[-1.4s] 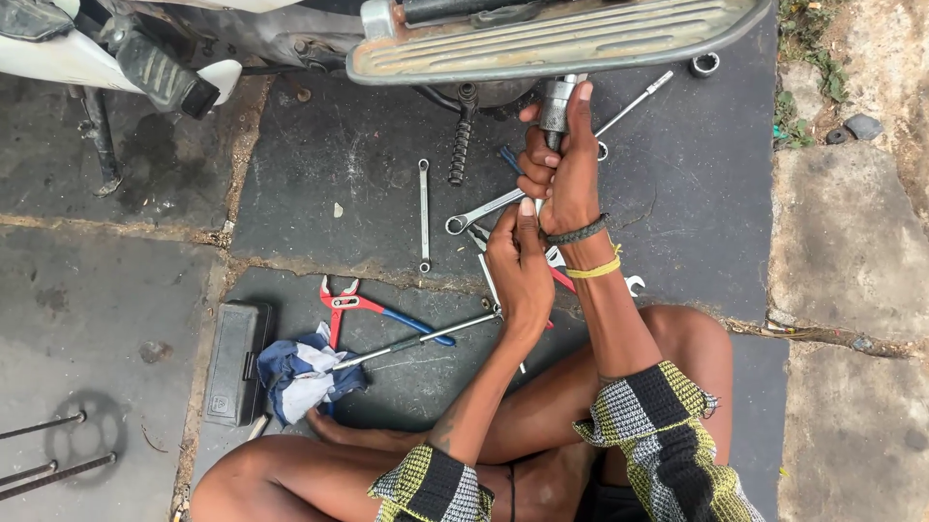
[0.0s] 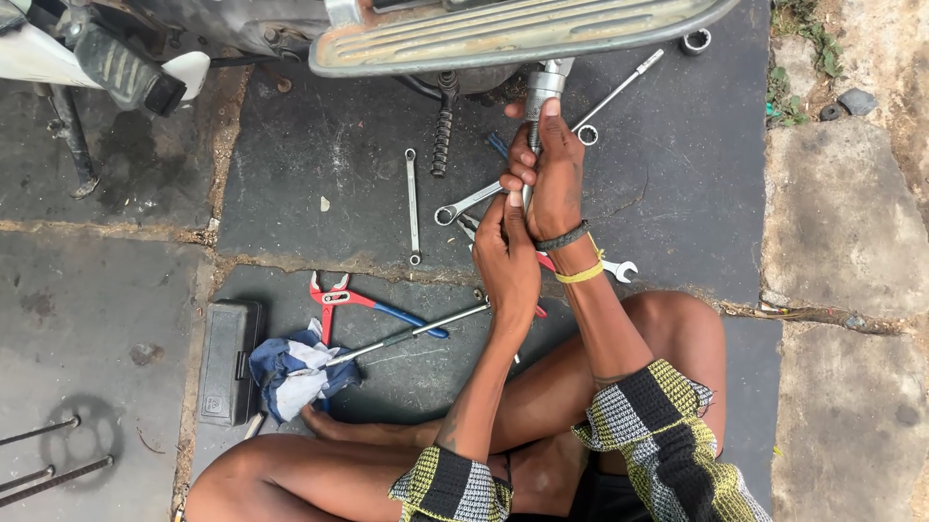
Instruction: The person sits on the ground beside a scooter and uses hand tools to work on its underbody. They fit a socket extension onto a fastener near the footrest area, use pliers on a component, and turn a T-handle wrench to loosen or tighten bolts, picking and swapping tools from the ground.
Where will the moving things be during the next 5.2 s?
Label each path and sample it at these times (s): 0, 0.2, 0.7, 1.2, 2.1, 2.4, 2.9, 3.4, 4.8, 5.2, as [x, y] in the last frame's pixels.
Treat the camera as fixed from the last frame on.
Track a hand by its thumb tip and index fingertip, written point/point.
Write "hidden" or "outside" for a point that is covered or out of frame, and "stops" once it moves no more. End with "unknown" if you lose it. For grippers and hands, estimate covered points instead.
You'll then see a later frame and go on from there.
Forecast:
silver jawed puller tool with long shaft: [541, 100] [544, 97] [575, 159] [412, 267] [336, 255] [358, 255] [361, 239] [353, 249] [364, 247] [364, 247]
T-handle socket wrench with dark sleeve: [408, 335] [408, 335] [408, 335] [408, 335] [382, 360] [392, 359] [503, 345] [614, 168] [579, 110] [576, 103]
left hand: [514, 192]/[532, 207] [512, 192]/[529, 206] [539, 267]/[545, 273] [380, 324]/[416, 357] [261, 317]/[274, 315] [284, 310]/[291, 309] [324, 299]/[320, 294] [359, 294]/[368, 290] [570, 96]/[575, 129] [565, 97]/[576, 124]
right hand: [561, 103]/[515, 110] [559, 102]/[511, 111] [588, 169]/[539, 181] [534, 252]/[531, 261] [464, 344]/[444, 328] [488, 344]/[473, 329] [702, 448]/[607, 406] [644, 252]/[616, 289] [590, 251]/[569, 279] [564, 248]/[558, 276]

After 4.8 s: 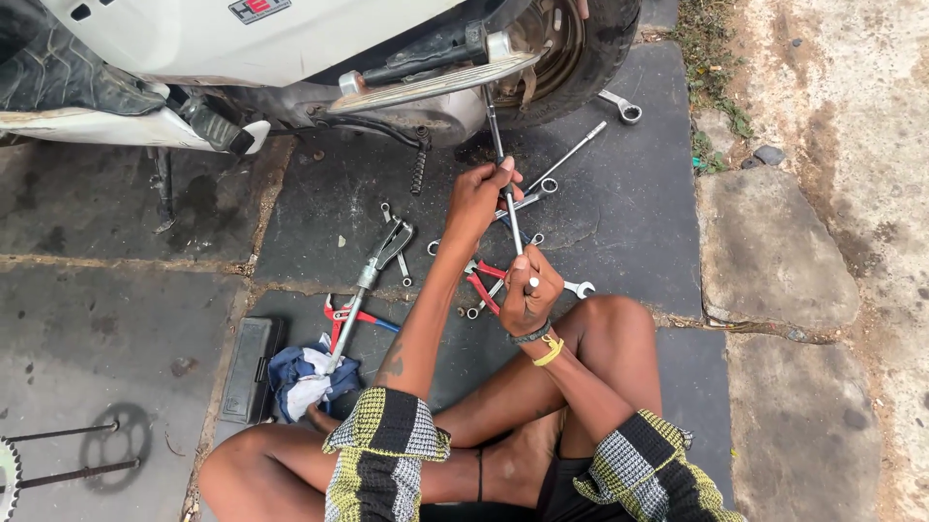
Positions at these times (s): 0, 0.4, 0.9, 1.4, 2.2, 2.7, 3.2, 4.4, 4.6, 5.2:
T-handle socket wrench with dark sleeve: [502, 162] [498, 157] [503, 175] [458, 187] [475, 193] stops
left hand: [507, 159]/[517, 183] [503, 160]/[515, 179] [548, 236]/[550, 249] [378, 206]/[413, 220] [389, 253]/[414, 255] [390, 254]/[410, 252] [381, 258]/[396, 245] [375, 226]/[407, 249] [385, 222]/[418, 245] [374, 243]/[410, 259]
right hand: [521, 257]/[514, 284] [500, 252]/[501, 278] [535, 251]/[514, 245] [453, 305]/[450, 297] [510, 278]/[523, 306] [500, 279]/[513, 305] [497, 279]/[501, 306] [477, 293]/[497, 298] [463, 298]/[497, 293] [455, 299]/[485, 307]

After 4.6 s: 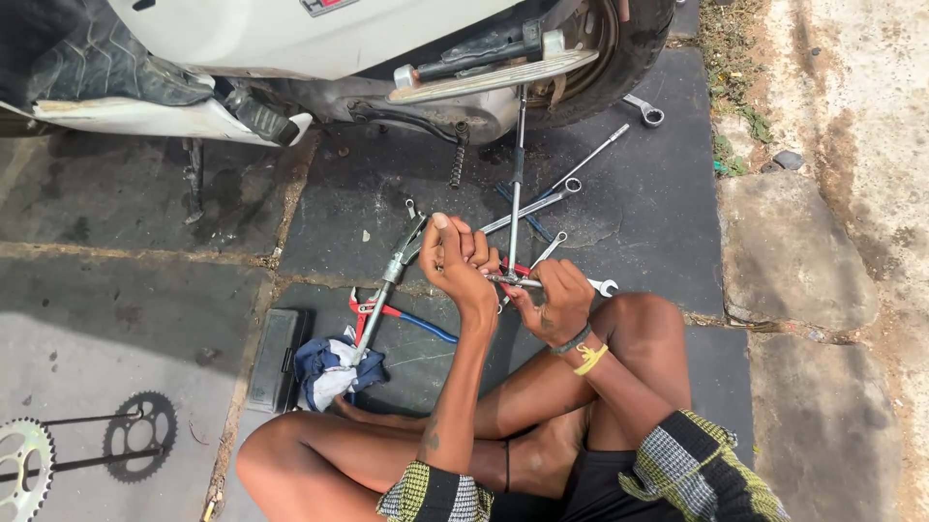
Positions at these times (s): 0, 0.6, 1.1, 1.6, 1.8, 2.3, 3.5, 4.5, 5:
T-handle socket wrench with dark sleeve: [518, 177] [514, 183] [518, 184] [528, 190] [521, 172] [555, 264] [481, 363] [495, 341] [414, 299]
left hand: [434, 214]/[463, 236] [423, 234]/[455, 250] [437, 231]/[464, 255] [404, 332]/[406, 339] [376, 322]/[386, 327] [414, 317]/[418, 321] [452, 311]/[463, 312] [509, 344]/[516, 358] [424, 322]/[447, 318]
right hand: [504, 288]/[535, 284] [492, 292]/[520, 300] [496, 289]/[520, 294] [507, 295]/[545, 304] [532, 273]/[552, 275] [549, 298]/[563, 275] [541, 366]/[535, 418] [490, 389]/[498, 421] [420, 393]/[409, 322]

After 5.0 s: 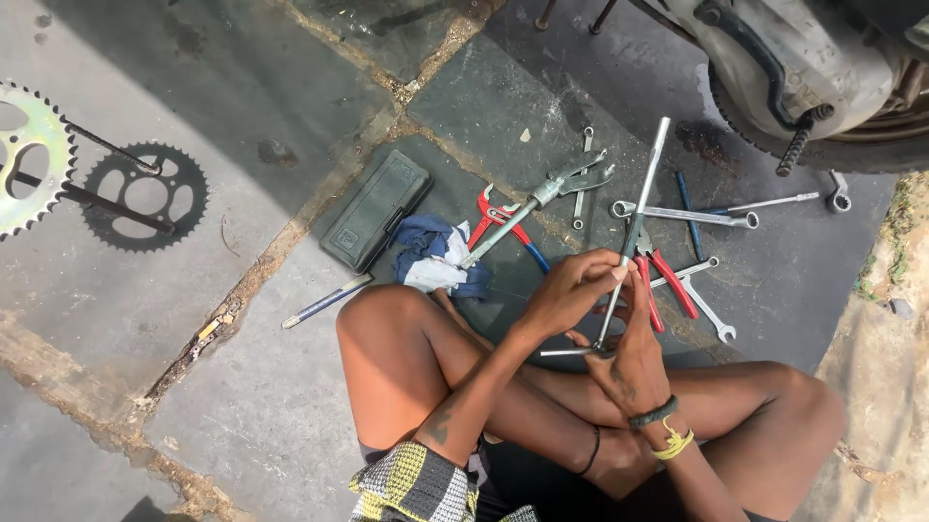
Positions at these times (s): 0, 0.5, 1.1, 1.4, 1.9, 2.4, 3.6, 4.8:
T-handle socket wrench with dark sleeve: [631, 242] [585, 162] [618, 62] [640, 70] [629, 77] [590, 36] [630, 45] [613, 59]
left hand: [623, 272]/[628, 277] [624, 238]/[600, 203] [569, 211]/[589, 231] [575, 221]/[588, 236] [585, 230]/[591, 242] [574, 224]/[581, 238] [591, 114]/[578, 140] [592, 99]/[581, 132]
right hand: [576, 338]/[640, 269] [569, 245]/[598, 182] [608, 123]/[626, 85] [618, 138]/[641, 103] [620, 95]/[639, 70] [561, 53]/[594, 29] [628, 137]/[644, 110] [617, 139]/[650, 98]

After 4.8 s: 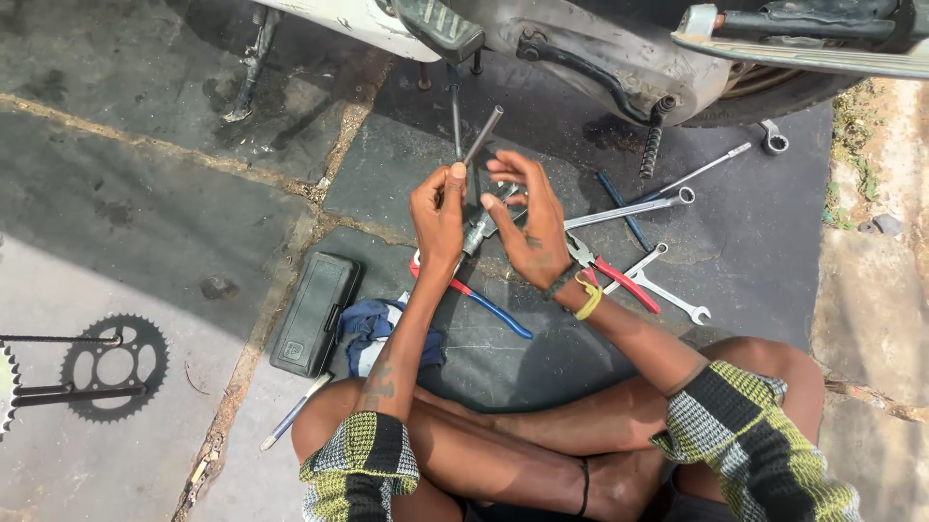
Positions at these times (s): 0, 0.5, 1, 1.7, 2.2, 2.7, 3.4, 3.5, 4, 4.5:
T-handle socket wrench with dark sleeve: [457, 128] [453, 128] [456, 130] [561, 250] [641, 262] [704, 248] [732, 180] [719, 182] [719, 175] [721, 168]
left hand: [458, 165]/[466, 193] [437, 168]/[465, 168] [436, 156]/[437, 125] [545, 266]/[553, 273] [625, 370]/[628, 362] [707, 405]/[718, 359] [598, 344]/[608, 333] [594, 348]/[607, 337] [616, 340]/[621, 334] [769, 263]/[765, 239]
right hand: [485, 200]/[501, 153] [478, 206]/[485, 151] [499, 185]/[500, 177] [587, 329]/[590, 309] [606, 347]/[638, 321] [682, 332]/[698, 295] [720, 252]/[712, 233] [710, 249]/[700, 232] [701, 245]/[690, 226] [642, 243]/[660, 236]

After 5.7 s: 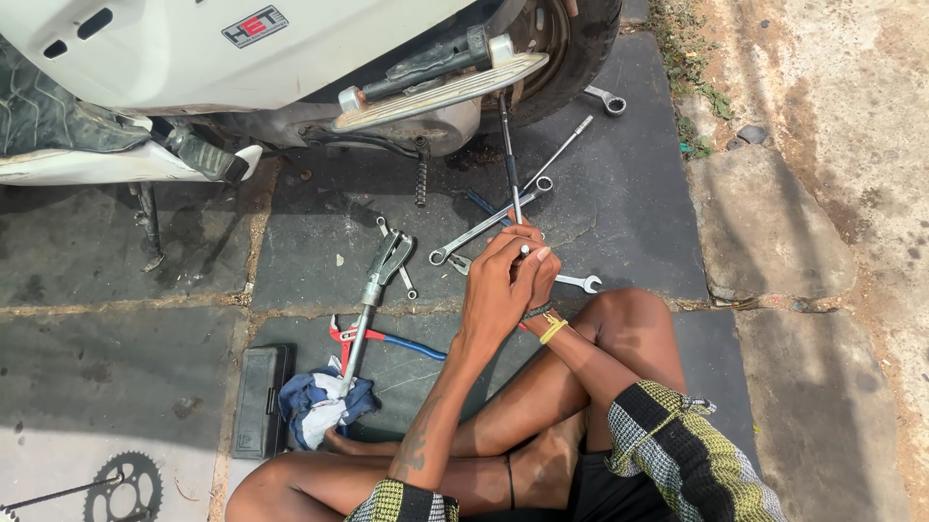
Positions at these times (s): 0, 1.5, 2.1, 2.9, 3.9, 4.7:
T-handle socket wrench with dark sleeve: [512, 171] [508, 168] [510, 166] [494, 226] [557, 153] [547, 165]
left hand: [540, 252]/[538, 250] [543, 247]/[536, 249] [543, 248]/[536, 250] [490, 239]/[498, 249] [439, 359]/[439, 357] [443, 368]/[445, 364]
right hand: [503, 248]/[498, 239] [490, 250]/[495, 235] [497, 246]/[494, 235] [510, 263]/[510, 237] [591, 236]/[579, 209] [557, 246]/[569, 214]

